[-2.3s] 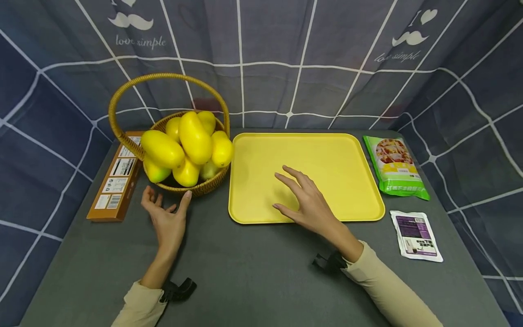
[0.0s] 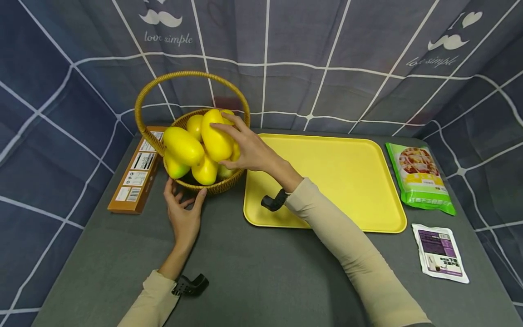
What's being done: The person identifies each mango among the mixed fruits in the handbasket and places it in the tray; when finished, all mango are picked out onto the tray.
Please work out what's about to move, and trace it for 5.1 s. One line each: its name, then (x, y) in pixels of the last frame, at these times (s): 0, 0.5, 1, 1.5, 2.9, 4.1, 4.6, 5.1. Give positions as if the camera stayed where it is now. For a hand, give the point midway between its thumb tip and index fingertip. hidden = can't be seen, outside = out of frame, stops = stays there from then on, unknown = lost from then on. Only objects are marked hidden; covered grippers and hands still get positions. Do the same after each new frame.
yellow mango: (217, 135) (228, 131) (242, 135) (264, 142) (270, 152) stops
right hand: (212, 143) (225, 139) (239, 143) (262, 151) (268, 155) (267, 153) (241, 149) (234, 152)

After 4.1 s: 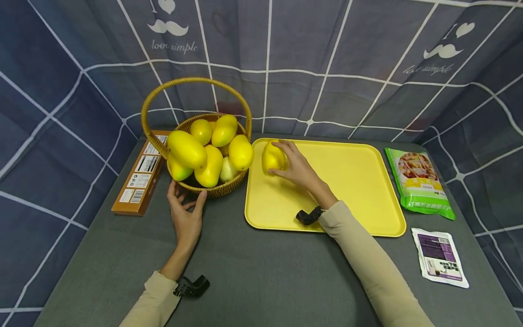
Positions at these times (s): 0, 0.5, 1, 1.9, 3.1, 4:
yellow mango: (240, 153) (240, 153) (239, 151) (243, 155) (256, 153) (293, 153)
right hand: (268, 156) (243, 152) (236, 155) (248, 160) (247, 159) (286, 157)

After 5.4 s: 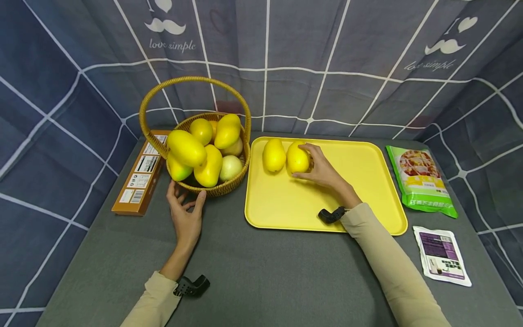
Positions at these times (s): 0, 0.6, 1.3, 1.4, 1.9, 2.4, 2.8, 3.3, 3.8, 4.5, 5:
yellow mango: (186, 148) (186, 148) (186, 148) (186, 148) (186, 148) (186, 147) (192, 147) (210, 151) (230, 156) (259, 174) (267, 185)
right hand: (294, 161) (298, 159) (230, 159) (217, 159) (182, 152) (180, 154) (187, 154) (208, 158) (230, 163) (260, 182) (268, 191)

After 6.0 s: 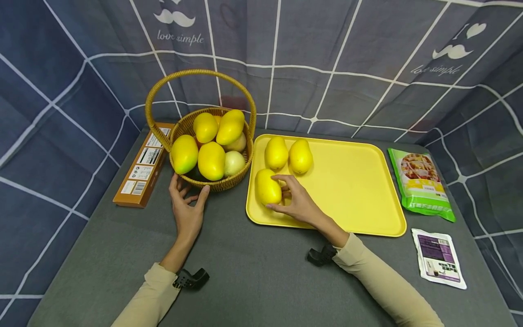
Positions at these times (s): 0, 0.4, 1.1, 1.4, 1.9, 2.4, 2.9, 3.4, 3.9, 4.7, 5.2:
yellow mango: (211, 161) (211, 161) (211, 161) (211, 161) (211, 161) (211, 161) (210, 161) (213, 163) (228, 162) (269, 152) (296, 151)
right hand: (267, 193) (268, 195) (265, 197) (265, 191) (226, 170) (203, 161) (204, 164) (209, 168) (225, 167) (267, 156) (296, 155)

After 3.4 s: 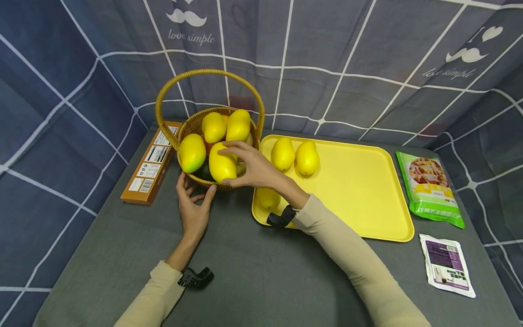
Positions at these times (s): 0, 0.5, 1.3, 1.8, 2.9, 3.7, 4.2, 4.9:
yellow mango: (222, 163) (237, 162) (277, 153) (305, 152) (336, 155) (333, 159) stops
right hand: (217, 167) (233, 167) (275, 157) (304, 156) (336, 157) (335, 160) (334, 162) (307, 150)

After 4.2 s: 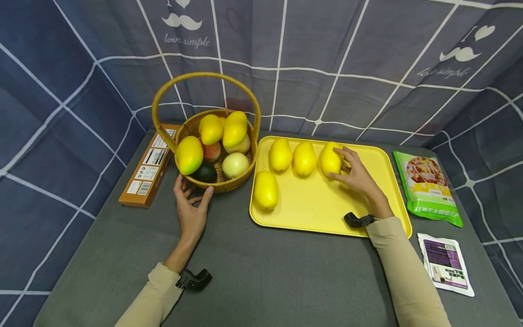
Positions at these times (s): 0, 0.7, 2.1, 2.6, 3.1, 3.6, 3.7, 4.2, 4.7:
yellow mango: (235, 129) (235, 129) (234, 130) (236, 135) (238, 137) (244, 143) (246, 144) (257, 153) (279, 165)
right hand: (331, 162) (303, 151) (223, 137) (227, 142) (230, 145) (239, 152) (240, 154) (253, 163) (276, 176)

